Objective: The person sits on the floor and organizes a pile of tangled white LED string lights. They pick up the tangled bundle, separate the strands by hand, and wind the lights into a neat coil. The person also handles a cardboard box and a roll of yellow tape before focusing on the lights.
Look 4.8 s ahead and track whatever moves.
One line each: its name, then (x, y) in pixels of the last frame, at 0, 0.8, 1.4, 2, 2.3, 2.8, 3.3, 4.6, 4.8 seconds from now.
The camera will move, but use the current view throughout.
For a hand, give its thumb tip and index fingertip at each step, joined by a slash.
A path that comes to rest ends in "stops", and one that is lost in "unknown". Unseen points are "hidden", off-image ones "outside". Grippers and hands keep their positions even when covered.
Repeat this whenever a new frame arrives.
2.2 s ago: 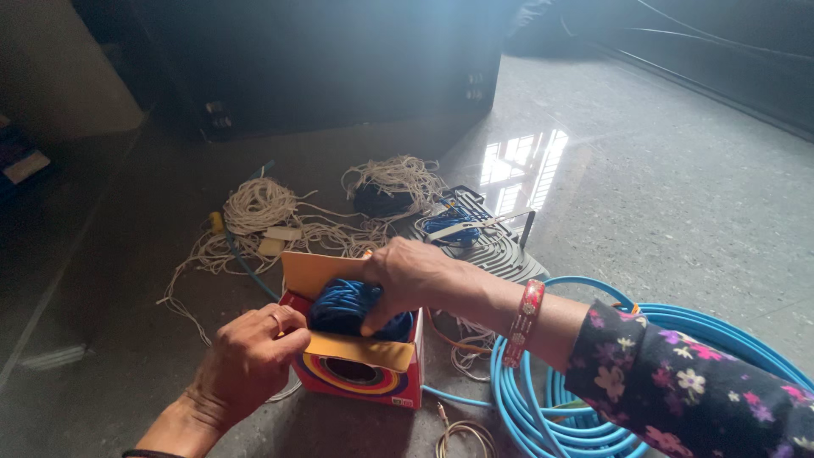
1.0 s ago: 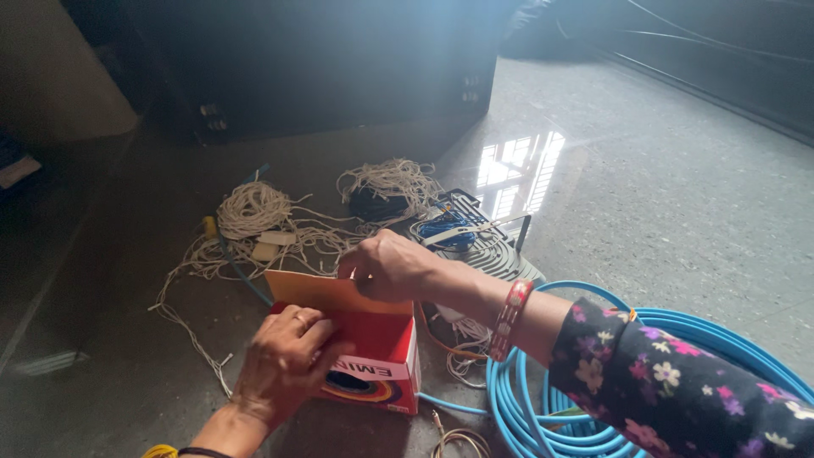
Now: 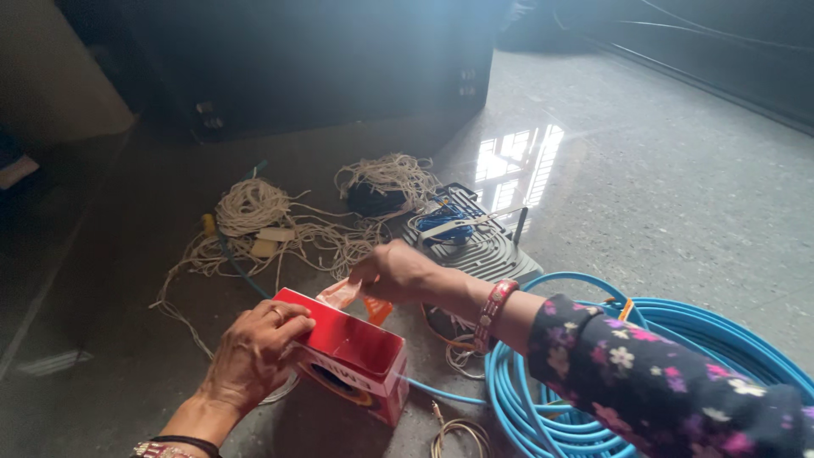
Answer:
red cardboard box: (343, 354) (328, 359) (334, 379) (352, 343) (347, 341) (352, 336) (339, 334) (333, 353) (290, 361)
orange plastic strip: (356, 299) (341, 299) (402, 267) (363, 312) (359, 311) (359, 317) (352, 315) (336, 324) (312, 333)
left hand: (307, 356)/(308, 323) (333, 340)/(323, 309) (322, 311)/(329, 275) (356, 341)/(339, 278) (353, 345)/(341, 280) (354, 340)/(348, 269) (342, 333)/(348, 279) (339, 347)/(343, 281) (315, 332)/(329, 289)
right hand: (365, 293)/(349, 283) (359, 304)/(354, 276) (334, 333)/(319, 306) (356, 388)/(362, 382) (381, 413)/(368, 388) (365, 437)/(337, 405) (339, 416)/(346, 407) (320, 424)/(321, 411) (337, 422)/(338, 417)

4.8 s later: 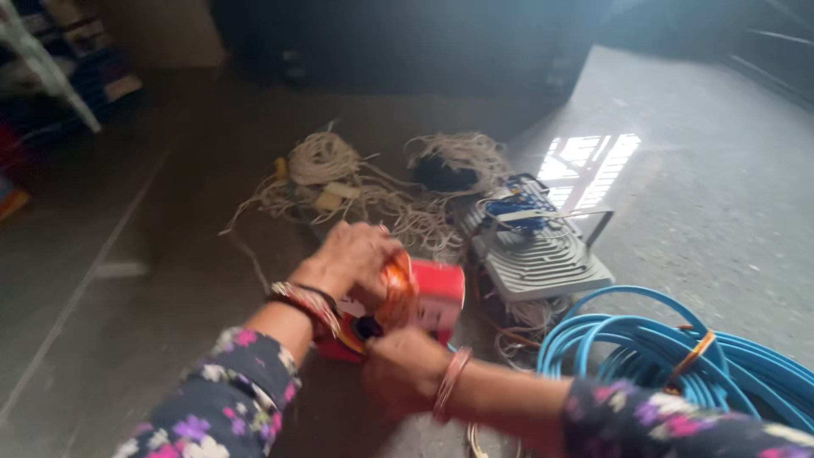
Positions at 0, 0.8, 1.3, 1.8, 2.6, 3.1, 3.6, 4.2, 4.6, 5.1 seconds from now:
red cardboard box: (398, 308) (205, 348) (111, 298) outside outside outside stops
dark blue wire coil: hidden (231, 332) (103, 286) (9, 313) outside stops
orange plastic strip: (397, 290) (180, 317) (63, 266) outside outside stops
small yellow coil: (217, 369) (217, 369) (217, 369) (217, 369) (217, 369) (217, 369) (217, 369) (246, 378) (245, 397) (157, 326)
left hand: (382, 292)/(400, 253) (191, 299)/(202, 305) (68, 267)/(18, 284) (85, 229)/(50, 256) (69, 325)/(33, 333) (206, 286)/(207, 275) (218, 347)/(215, 324) (247, 399)/(249, 382) (241, 411)/(243, 389) (172, 342)/(156, 328)
right hand: (384, 382)/(385, 378) (304, 305)/(361, 279) (178, 308)/(192, 304) (59, 312)/(117, 287) (153, 284)/(141, 274) (269, 284)/(276, 285) (263, 312)/(204, 321) (307, 339)/(267, 330) (301, 336)/(260, 332) (246, 345)/(208, 346)

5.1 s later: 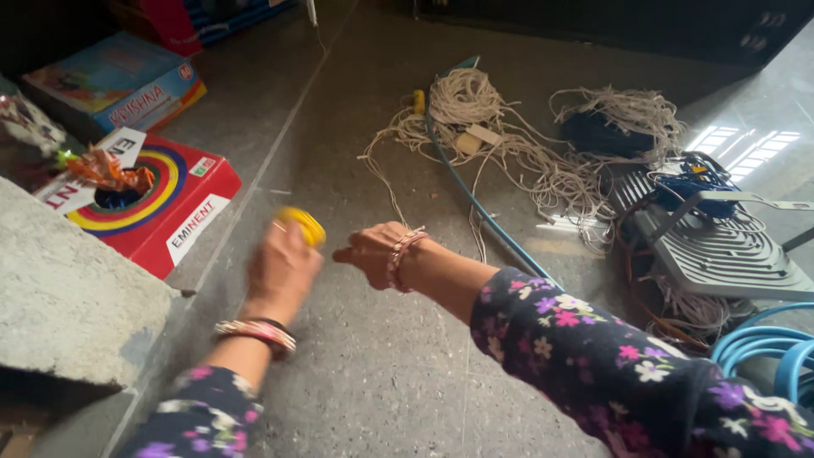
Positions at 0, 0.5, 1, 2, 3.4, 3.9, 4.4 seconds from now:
small yellow coil: (300, 229) (170, 176) stops
small coiled beige cable: (648, 422) (648, 422) (648, 422) (648, 422) (432, 204) (148, 158) hidden
left hand: (307, 247)/(295, 231) (177, 198)/(159, 174) (293, 218)/(296, 190) (591, 353)/(594, 349) (413, 218)/(421, 215) (151, 177)/(138, 167) (173, 219)/(100, 143)
right hand: (372, 267)/(337, 258) (351, 264)/(329, 255) (458, 184)/(451, 175) (665, 282)/(645, 276) (479, 274)/(457, 261) (325, 236)/(300, 224) (411, 225)/(389, 217)

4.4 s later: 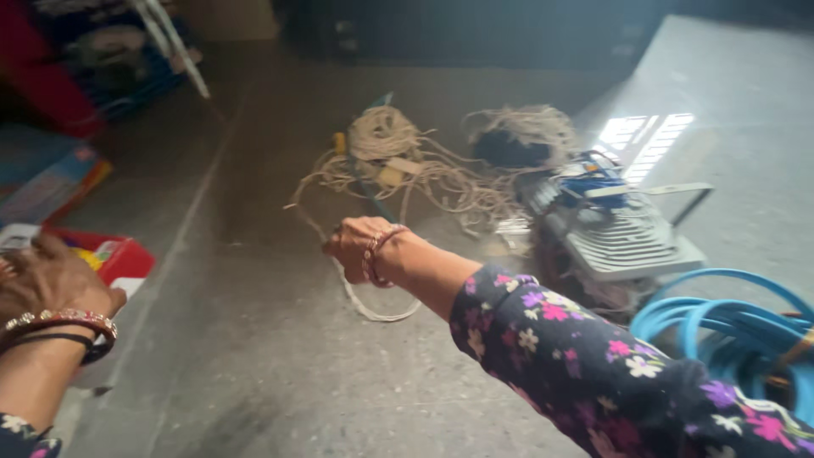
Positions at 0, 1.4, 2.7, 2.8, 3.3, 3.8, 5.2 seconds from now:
grey floodlight with bracket and blue wire: (619, 232) (619, 232) (689, 219) (685, 209) (701, 186) stops
loose tangle of white string lights: (483, 201) (483, 201) (483, 201) (483, 201) (483, 201) (492, 210) (512, 200)
left hand: (121, 298)/(34, 235) (535, 299)/(538, 262) (510, 274)/(508, 240) (507, 262)/(506, 222) (515, 270)/(508, 225) (495, 254)/(476, 203) (509, 172)/(494, 168)
right hand: (361, 263)/(340, 258) (700, 232)/(679, 213) (651, 211)/(632, 213) (639, 194)/(621, 190) (554, 164)/(558, 148) (521, 235)/(512, 202) (544, 150)/(537, 104)

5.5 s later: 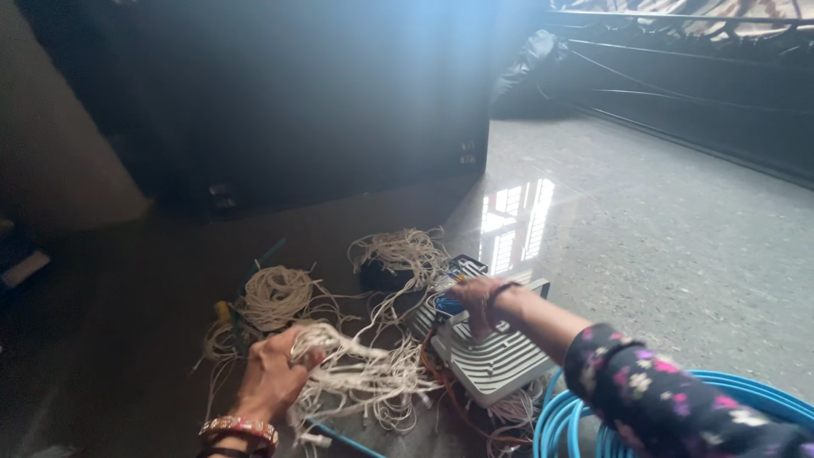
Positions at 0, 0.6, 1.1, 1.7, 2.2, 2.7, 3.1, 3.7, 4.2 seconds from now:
grey floodlight with bracket and blue wire: (493, 350) (550, 307) (602, 330) (588, 334) stops
loose tangle of white string lights: (350, 369) (346, 358) (381, 372) (382, 382) (375, 390) (368, 397) stops
coiled bundle of white string lights: (515, 410) (515, 410) (515, 410) (515, 410) (482, 367) (490, 273) (435, 155) (296, 132) (258, 218)
left hand: (321, 348)/(314, 343) (281, 341)/(275, 323) (327, 362)/(326, 336) (384, 355)/(372, 315) (372, 365)/(363, 332) (378, 350)/(368, 314) (401, 303)/(349, 241) (255, 191)/(299, 166) (247, 232)/(262, 214)
right hand: (477, 333)/(451, 299) (540, 251)/(541, 254) (592, 287)/(593, 290) (503, 357)/(497, 351) (489, 392)/(500, 371) (482, 255)/(488, 243) (430, 152)/(453, 134) (327, 100)/(342, 102) (311, 189)/(299, 187)

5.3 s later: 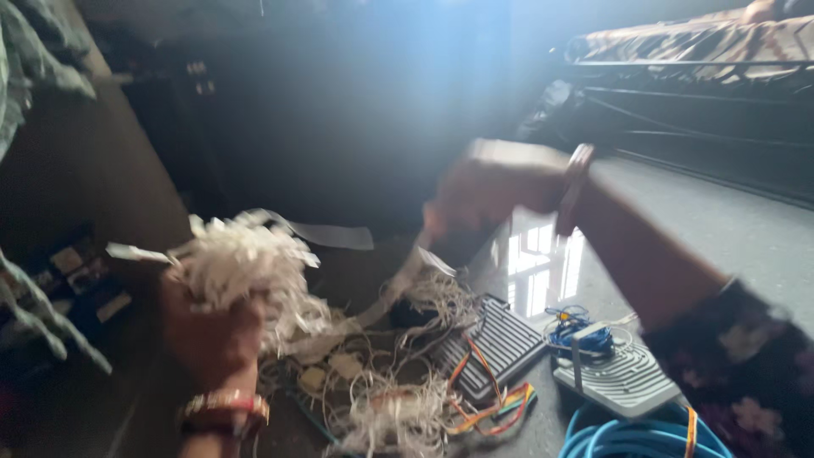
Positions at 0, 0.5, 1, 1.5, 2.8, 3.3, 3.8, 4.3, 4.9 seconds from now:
coiled bundle of white string lights: (248, 274) (282, 315) (334, 340) (380, 354) (380, 245) (367, 306) (328, 271) (321, 222) (312, 183)
left hand: (257, 277)/(210, 261) (288, 332)/(294, 303) (341, 328)/(332, 307) (392, 358)/(375, 303) (300, 255)/(284, 219) (405, 284)/(352, 196) (358, 249)/(320, 191) (339, 204)/(287, 164) (339, 149)/(281, 100)
right hand: (540, 240)/(483, 226) (467, 310)/(473, 308) (412, 314)/(397, 311) (414, 232)/(422, 231) (406, 255)/(414, 233) (378, 299)/(364, 245) (370, 282)/(350, 143) (407, 346)/(429, 366) (414, 184)/(434, 202)

